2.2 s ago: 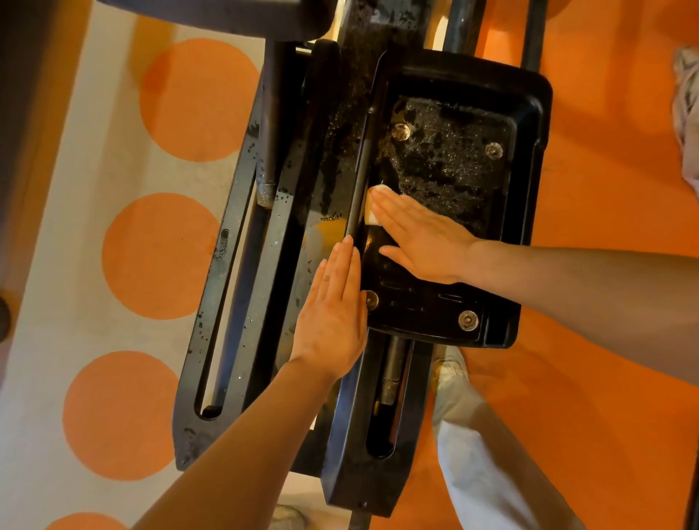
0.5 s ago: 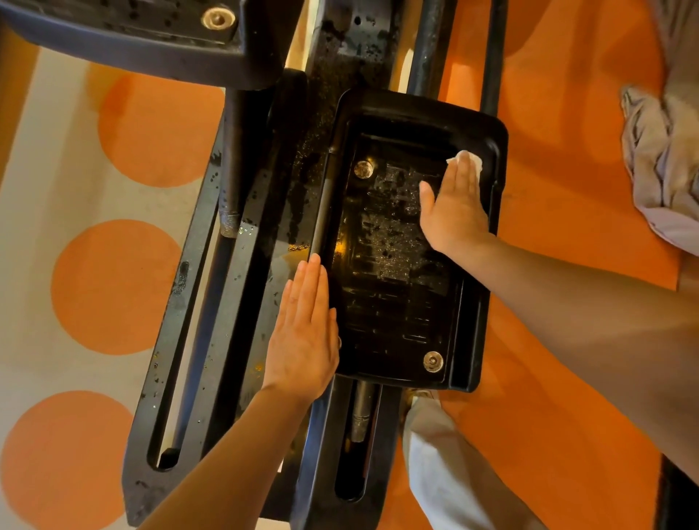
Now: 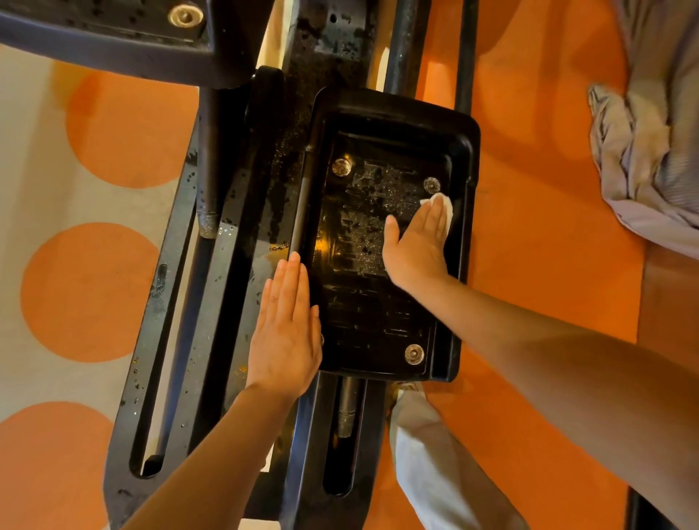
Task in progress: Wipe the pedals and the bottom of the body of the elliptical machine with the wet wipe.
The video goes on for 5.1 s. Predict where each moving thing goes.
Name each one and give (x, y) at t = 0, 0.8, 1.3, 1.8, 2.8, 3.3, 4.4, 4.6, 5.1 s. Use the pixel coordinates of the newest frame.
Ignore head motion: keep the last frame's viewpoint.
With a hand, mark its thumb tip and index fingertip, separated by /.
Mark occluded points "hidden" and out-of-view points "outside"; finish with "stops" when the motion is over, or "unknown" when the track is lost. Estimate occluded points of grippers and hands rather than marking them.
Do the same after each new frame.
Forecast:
white wet wipe: (439, 210) (434, 244) (391, 245) (414, 251) (354, 255) (417, 275) (403, 234) (370, 221) (419, 224)
left hand: (314, 304)/(299, 262) (315, 304)/(299, 262) (313, 305)/(298, 263) (315, 304)/(297, 261) (312, 304)/(297, 262) (312, 304)/(297, 262) (322, 251)/(303, 211) (321, 249)/(302, 211) (317, 247)/(301, 211)
right hand: (392, 218)/(433, 199) (389, 259)/(426, 232) (361, 276)/(367, 239) (394, 272)/(407, 239) (344, 285)/(345, 256) (398, 302)/(413, 273) (369, 254)/(394, 221) (336, 245)/(358, 210) (389, 238)/(414, 211)

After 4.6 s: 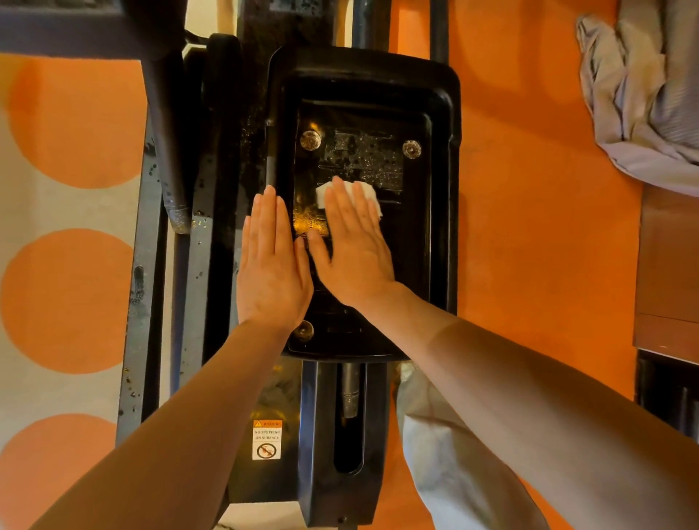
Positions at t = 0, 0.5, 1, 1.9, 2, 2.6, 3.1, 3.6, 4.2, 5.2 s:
white wet wipe: (347, 197) (401, 194) (399, 175) (370, 151) (327, 147) (388, 137) (381, 124) (405, 124) (371, 182) (498, 246)
left hand: (298, 233)/(271, 195) (293, 232)/(271, 194) (294, 233)/(272, 195) (293, 234)/(271, 197) (292, 235)/(271, 197) (296, 234)/(272, 196) (295, 235)/(272, 197) (294, 236)/(272, 197) (306, 238)/(272, 201) (544, 388)/(423, 322)
right hand: (314, 228)/(334, 186) (370, 213)/(394, 180) (379, 199)/(395, 165) (351, 175)/(363, 141) (315, 172)/(317, 136) (366, 161)/(384, 124) (376, 156)/(385, 113) (371, 155)/(408, 119) (408, 209)/(371, 182) (527, 232)/(521, 236)

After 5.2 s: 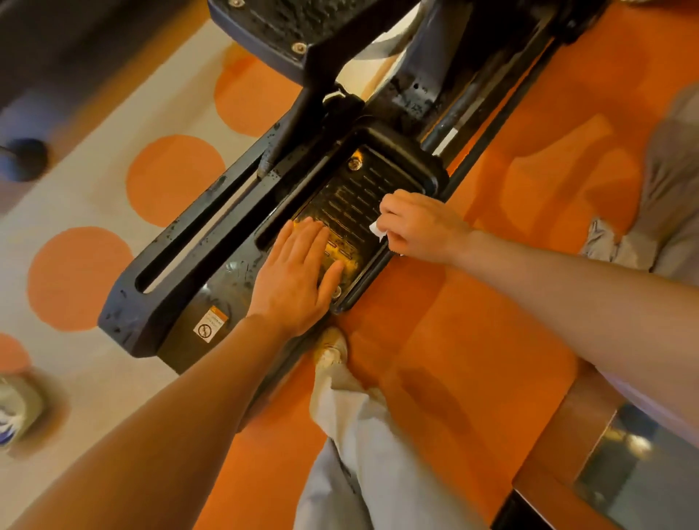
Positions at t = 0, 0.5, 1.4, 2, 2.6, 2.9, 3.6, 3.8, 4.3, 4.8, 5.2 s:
white wet wipe: (378, 228) (451, 230) (500, 132) (460, 130) (418, 154) (397, 172) (418, 152) (409, 166) (445, 122) (438, 131) (457, 102)
left hand: (341, 258)/(324, 229) (403, 274)/(369, 244) (489, 167)/(449, 160) (452, 152)/(424, 144) (430, 153)/(408, 141) (430, 152)/(407, 142) (433, 147)/(408, 141) (433, 147)/(408, 141) (433, 148)/(411, 145) (442, 144)/(423, 138) (435, 140)/(417, 128)
right hand: (394, 231)/(390, 230) (467, 235)/(463, 231) (517, 131)/(512, 131) (472, 128)/(467, 129) (423, 151)/(418, 150) (409, 174)/(396, 170) (434, 146)/(413, 145) (417, 165)/(398, 163) (448, 118)/(446, 116) (452, 137)/(431, 130) (462, 115)/(447, 94)

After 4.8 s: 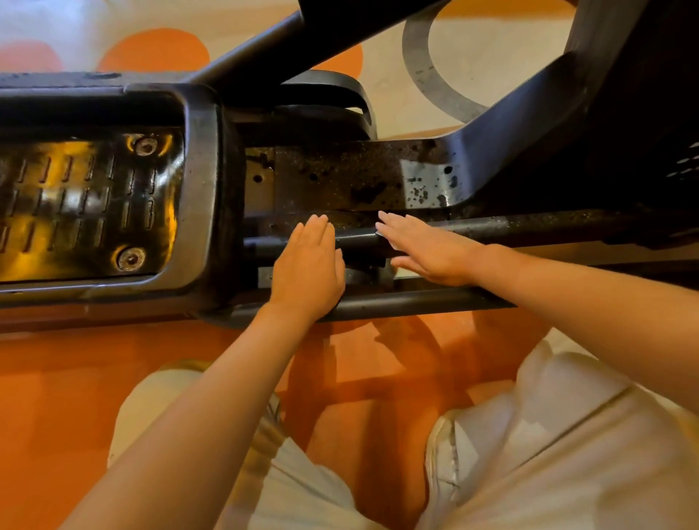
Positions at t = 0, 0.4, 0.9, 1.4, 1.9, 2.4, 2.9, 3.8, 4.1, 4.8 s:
white wet wipe: (382, 232) (453, 220) (395, 223) hidden hidden hidden hidden hidden hidden hidden
left hand: (340, 247)/(328, 215) (372, 241)/(368, 207) (376, 236)/(370, 217) (375, 242)/(384, 218) (377, 244)/(391, 219) (424, 241)/(428, 217) (449, 242)/(456, 218) (449, 243)/(455, 218) (459, 241)/(456, 218) (449, 245)/(455, 219)
right hand: (393, 257)/(379, 224) (440, 244)/(454, 200) (407, 243)/(393, 218) (487, 238)/(517, 206) (504, 238)/(529, 207) (486, 244)/(499, 209) (539, 231)/(543, 203) (614, 228)/(613, 198) (649, 230)/(653, 192) (672, 219)/(689, 185)

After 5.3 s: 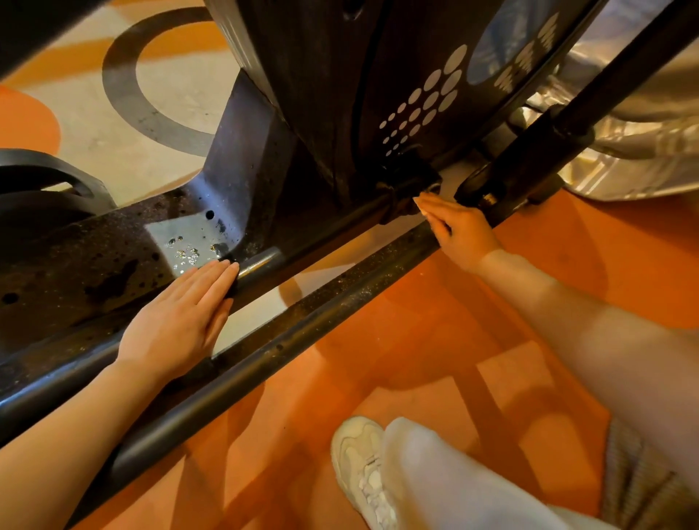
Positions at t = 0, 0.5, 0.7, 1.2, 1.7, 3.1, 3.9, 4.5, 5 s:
white wet wipe: (419, 202) (451, 225) (428, 232) hidden hidden (305, 321) (179, 408) (37, 507) (31, 501)
left hand: (230, 303)/(231, 265) (230, 302)/(230, 265) (230, 303)/(230, 265) (230, 303)/(229, 265) (230, 304)/(231, 265) (224, 307)/(234, 274) outside/(30, 483) outside outside
right hand: (429, 216)/(419, 196) (452, 245)/(446, 216) (432, 269)/(427, 233) (412, 269)/(410, 240) (425, 251)/(424, 230) (317, 355)/(298, 311) (264, 411)/(257, 342) outside/(45, 501) outside

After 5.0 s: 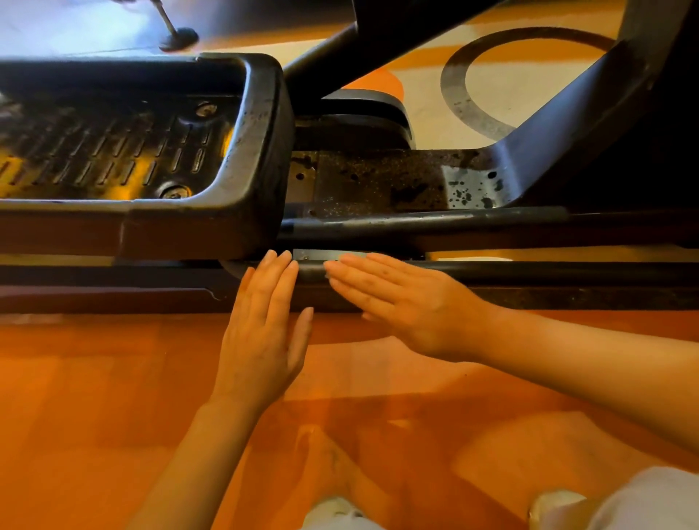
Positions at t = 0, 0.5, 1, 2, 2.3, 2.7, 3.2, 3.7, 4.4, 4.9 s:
white wet wipe: (377, 254) (380, 247) (383, 239) (328, 208) (341, 208) (355, 208) (382, 209) (351, 203) (354, 187) (346, 187)
left hand: (308, 303)/(291, 258) (320, 294)/(305, 256) (343, 257)/(331, 235) (359, 231)/(339, 229) (357, 232)/(337, 226) (356, 233)/(337, 229) (360, 230)/(341, 232) (366, 232)/(348, 220) (358, 227)/(332, 201) (357, 221)/(330, 193)
right hand: (367, 304)/(336, 273) (367, 292)/(334, 262) (379, 244)/(362, 219) (358, 223)/(326, 218) (372, 221)/(339, 215) (385, 218)/(354, 208) (391, 210)/(364, 201) (361, 204)/(340, 198) (364, 206)/(341, 200) (356, 187)/(339, 183)

